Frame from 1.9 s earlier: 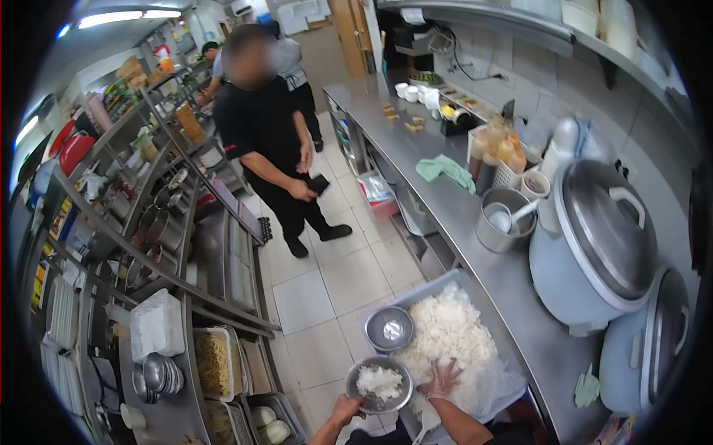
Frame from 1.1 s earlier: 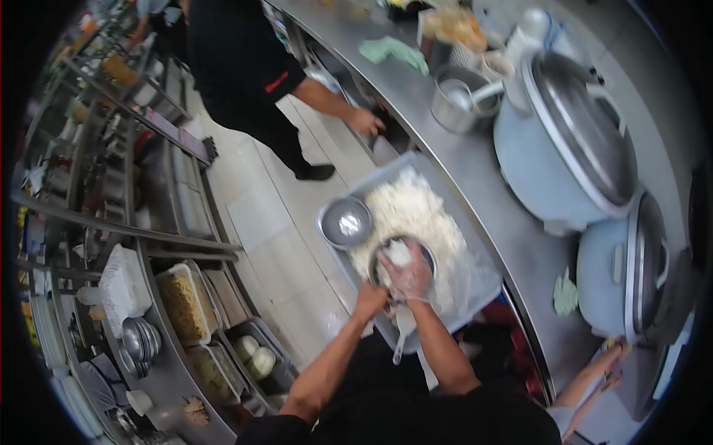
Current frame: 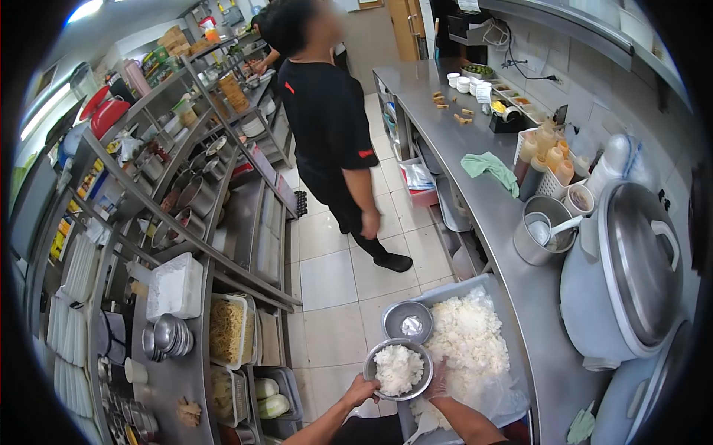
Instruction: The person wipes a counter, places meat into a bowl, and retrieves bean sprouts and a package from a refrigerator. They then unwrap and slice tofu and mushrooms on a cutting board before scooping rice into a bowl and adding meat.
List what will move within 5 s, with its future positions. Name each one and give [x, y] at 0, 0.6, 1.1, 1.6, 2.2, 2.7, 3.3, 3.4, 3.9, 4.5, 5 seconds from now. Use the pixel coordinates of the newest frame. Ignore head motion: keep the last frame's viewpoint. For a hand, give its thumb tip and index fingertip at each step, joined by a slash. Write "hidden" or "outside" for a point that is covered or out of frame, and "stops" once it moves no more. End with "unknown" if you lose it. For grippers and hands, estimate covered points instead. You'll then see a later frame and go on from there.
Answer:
steel bowl of rice: [399, 369] [422, 365] [437, 377] [411, 383] [318, 391] [169, 429] outside stops
portion of white rice: [398, 369] [423, 365] [435, 375] [409, 383] [314, 391] [167, 428] outside stops
left hand: [380, 382]/[382, 378] [405, 377]/[408, 377] [420, 388]/[424, 386] [389, 392]/[393, 387] [308, 406]/[314, 401] outside/[178, 442] outside outside outside outside outside
right hand: [414, 373]/[416, 356] [446, 379]/[465, 355] [449, 367]/[456, 345] [474, 376]/[470, 370] [411, 389]/[408, 373] [422, 378]/[423, 374] [377, 392]/[380, 387] [368, 395]/[372, 390] [366, 395]/[371, 389] [390, 394]/[396, 387] [425, 412]/[433, 405]

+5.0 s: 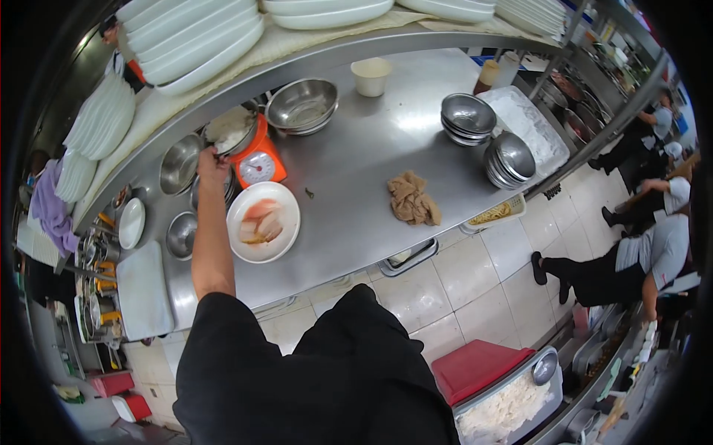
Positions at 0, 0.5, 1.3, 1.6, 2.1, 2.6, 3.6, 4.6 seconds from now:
steel bowl of rice: [231, 130] [308, 136] [391, 194] [381, 146] [384, 131] stops
portion of white rice: [228, 129] [308, 135] [383, 190] [381, 145] [385, 129] stops
left hand: [216, 143]/[214, 146] [278, 151]/[275, 149] [373, 197]/[372, 187] [366, 157]/[362, 156] [574, 89]/[564, 114] unknown
right hand: [508, 418]/[509, 417] [519, 431]/[520, 429] [396, 186]/[398, 158] [493, 202]/[488, 198] [545, 214]/[537, 215] [550, 202]/[541, 201] [518, 224]/[508, 222] [533, 331]/[524, 304]

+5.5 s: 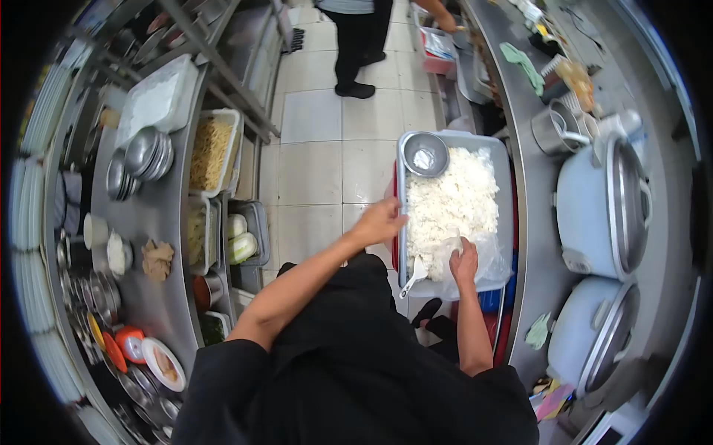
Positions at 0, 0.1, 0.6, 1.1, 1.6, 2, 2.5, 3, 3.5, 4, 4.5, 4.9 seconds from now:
small steel bowl: [426, 155] [426, 155] [429, 152] [233, 344] [284, 433] [301, 425] [263, 420] [259, 417] [261, 419] [267, 415] [269, 408] [260, 398]
chopped meat pieces: hidden hidden hidden hidden hidden hidden hidden hidden [263, 418] [273, 411] [274, 403] [270, 399]
left hand: [406, 215]/[400, 205] [359, 215]/[351, 211] [262, 334]/[263, 336] [236, 385]/[250, 381] [300, 424]/[303, 424] [314, 423]/[316, 425] [277, 419]/[278, 420] [271, 416]/[272, 418] [274, 418]/[273, 420] [281, 415]/[281, 417] [282, 409]/[282, 410] [274, 406]/[271, 406]
right hand: [451, 252]/[462, 236] [451, 248]/[475, 229] [415, 170]/[414, 161] [260, 346]/[249, 345] [287, 434]/[286, 435] [254, 405]/[249, 404] [241, 393]/[237, 391] [240, 391]/[236, 389] [253, 415]/[250, 415] [233, 403]/[230, 401] [238, 400]/[236, 397] [271, 399]/[269, 404]

